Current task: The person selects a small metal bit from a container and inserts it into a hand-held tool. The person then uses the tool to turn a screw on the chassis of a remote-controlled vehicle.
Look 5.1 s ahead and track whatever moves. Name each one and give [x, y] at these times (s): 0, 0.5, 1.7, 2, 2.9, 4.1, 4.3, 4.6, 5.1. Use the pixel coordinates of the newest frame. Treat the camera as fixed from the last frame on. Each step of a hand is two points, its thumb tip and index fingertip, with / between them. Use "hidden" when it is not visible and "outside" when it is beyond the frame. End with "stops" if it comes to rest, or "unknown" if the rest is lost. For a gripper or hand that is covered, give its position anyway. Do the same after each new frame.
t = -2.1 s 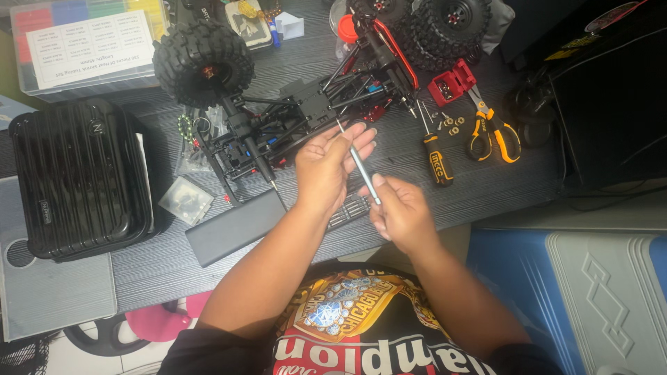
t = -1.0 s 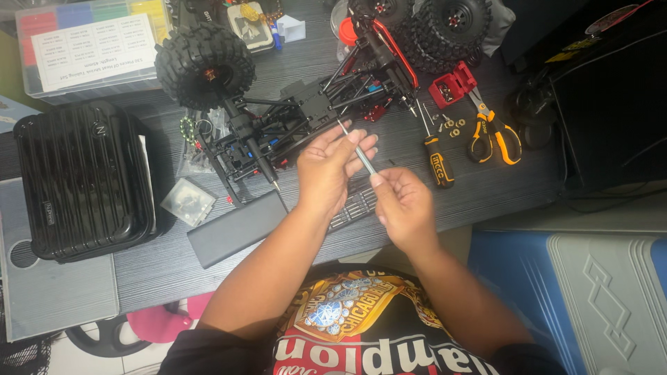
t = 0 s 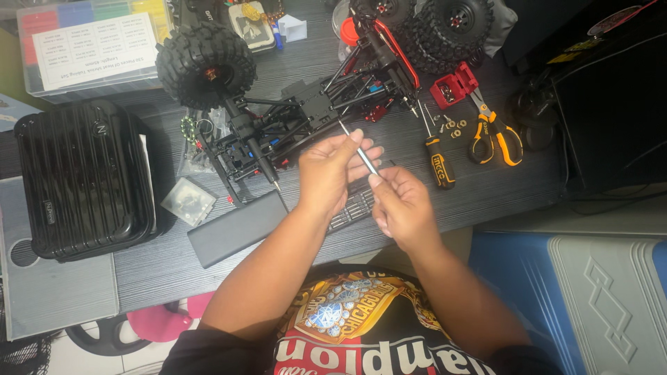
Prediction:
silver precision screwdriver: [365, 159] [365, 158] [364, 160] [370, 159] [354, 158] [333, 182] [331, 181] [327, 174] [312, 169]
left hand: [357, 135]/[360, 136] [357, 135]/[361, 135] [352, 134]/[363, 129] [357, 134]/[363, 134] [350, 133]/[359, 134] [348, 173]/[350, 186] [346, 174]/[348, 186] [342, 170]/[345, 176] [325, 157]/[323, 134]
right hand: [376, 179]/[371, 181] [377, 177]/[371, 176] [380, 172]/[364, 182] [374, 176]/[373, 171] [409, 170]/[397, 164] [389, 169]/[395, 170] [392, 158]/[397, 161] [372, 147]/[378, 146] [333, 134]/[339, 128]

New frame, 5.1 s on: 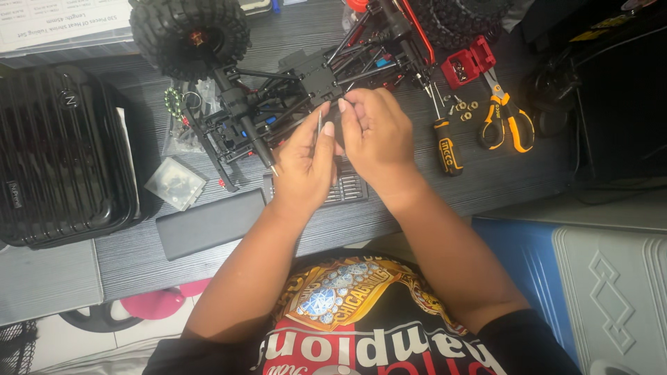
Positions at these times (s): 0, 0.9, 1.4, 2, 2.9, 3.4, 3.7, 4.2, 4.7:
silver precision screwdriver: [317, 144] [321, 142] [369, 160] [370, 151] [373, 148] [372, 145] stops
left hand: [332, 131]/[331, 105] [332, 130]/[334, 106] [367, 121]/[378, 123] [366, 115]/[372, 107] [369, 122]/[371, 121] [360, 117]/[370, 112] [370, 121]/[376, 122] [372, 119]/[375, 121] [368, 118]/[373, 116]
right hand: [343, 106]/[349, 98] [345, 108]/[351, 100] [378, 176]/[373, 185] [380, 167]/[369, 175] [375, 167]/[382, 161] [390, 170]/[376, 185] [388, 171]/[381, 171] stops

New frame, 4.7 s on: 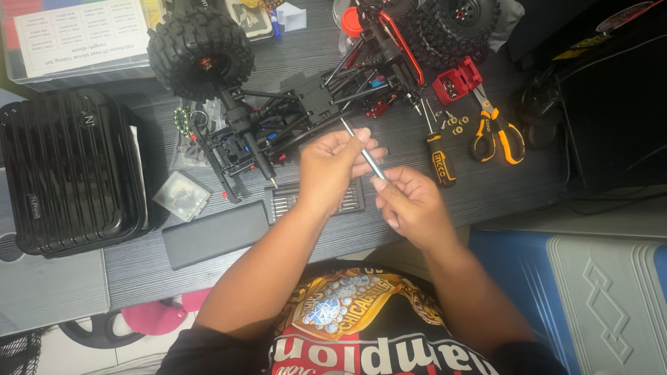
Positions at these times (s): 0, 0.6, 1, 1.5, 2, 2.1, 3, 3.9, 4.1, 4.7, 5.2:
silver precision screwdriver: [368, 157] [368, 157] [367, 158] [370, 160] [361, 169] [357, 172] [351, 171] [340, 169] [340, 172] [335, 178] [336, 177]
left hand: [360, 134]/[365, 133] [365, 138]/[368, 134] [357, 137]/[368, 127] [357, 134]/[370, 123] [354, 140]/[362, 123] [353, 142]/[360, 121] [349, 135]/[353, 115] [339, 140]/[356, 122] [340, 133]/[356, 129] [337, 141]/[347, 130] [337, 142]/[346, 131]
right hand: [382, 183]/[374, 183] [378, 182]/[376, 175] [381, 183]/[373, 189] [405, 163]/[386, 175] [375, 124]/[379, 118] [354, 121]/[361, 112] [344, 116]/[352, 116] [345, 126]/[354, 122] [349, 131]/[358, 129] [376, 175]/[381, 174] [397, 173]/[405, 165]

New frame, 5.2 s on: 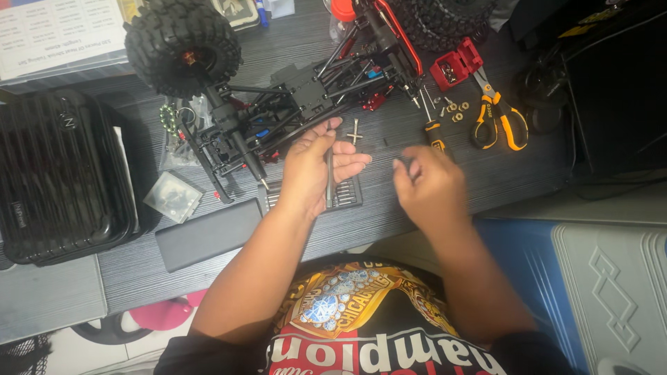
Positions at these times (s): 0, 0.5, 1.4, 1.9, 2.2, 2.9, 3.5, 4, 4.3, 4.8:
silver precision screwdriver: [330, 170] [328, 168] [329, 166] [329, 167] [330, 167] [330, 168] [354, 181] [387, 147] [407, 140] [404, 131]
left hand: [329, 132]/[340, 120] [325, 130]/[336, 121] [332, 131]/[340, 118] [333, 130]/[342, 119] [335, 131]/[343, 118] [334, 130]/[340, 117] [353, 140]/[360, 146] [361, 137]/[366, 126] [344, 137]/[346, 122] [340, 136]/[347, 125]
right hand: [394, 164]/[402, 156] [383, 153]/[389, 142] [353, 84]/[356, 93] [354, 81]/[354, 90] [356, 79]/[353, 90] [370, 77]/[364, 87] [371, 191]/[380, 210] [394, 178]/[384, 175] [409, 158]/[411, 157] [400, 155]/[414, 154]

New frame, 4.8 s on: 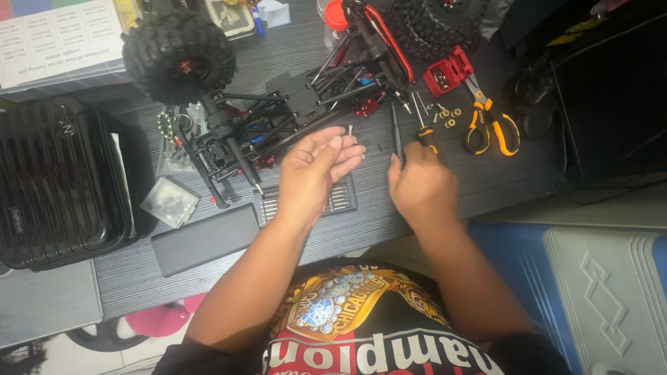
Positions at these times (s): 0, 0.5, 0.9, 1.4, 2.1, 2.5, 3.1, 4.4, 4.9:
orange and black screwdriver: [427, 139] [427, 139] [450, 160] [395, 191] [390, 187] stops
left hand: [334, 141]/[341, 130] [351, 146]/[357, 136] [330, 143]/[339, 131] [312, 115]/[342, 118] [311, 114]/[344, 123] [311, 114]/[344, 123] [314, 114]/[344, 121] stops
right hand: [394, 159]/[408, 157] [432, 168]/[460, 153] [447, 176]/[463, 165] [406, 204]/[399, 202] [401, 201]/[392, 201] [402, 202]/[393, 200] [401, 202]/[388, 192] [401, 193]/[385, 185] [396, 196]/[383, 186]

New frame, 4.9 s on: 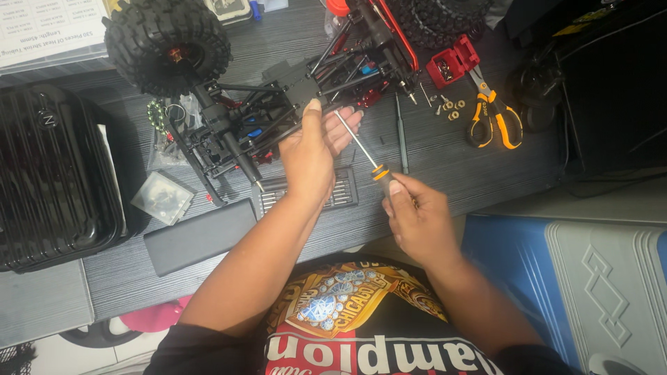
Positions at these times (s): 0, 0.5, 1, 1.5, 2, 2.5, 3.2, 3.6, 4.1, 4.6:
right hand: [394, 188]/[380, 178] [393, 180]/[391, 156] [375, 188]/[383, 159] [380, 188]/[389, 160] [396, 178]/[369, 185] [412, 172]/[383, 177] [403, 171]/[378, 175] [381, 177]/[375, 201] [404, 180]/[373, 174] [383, 191]/[394, 158]

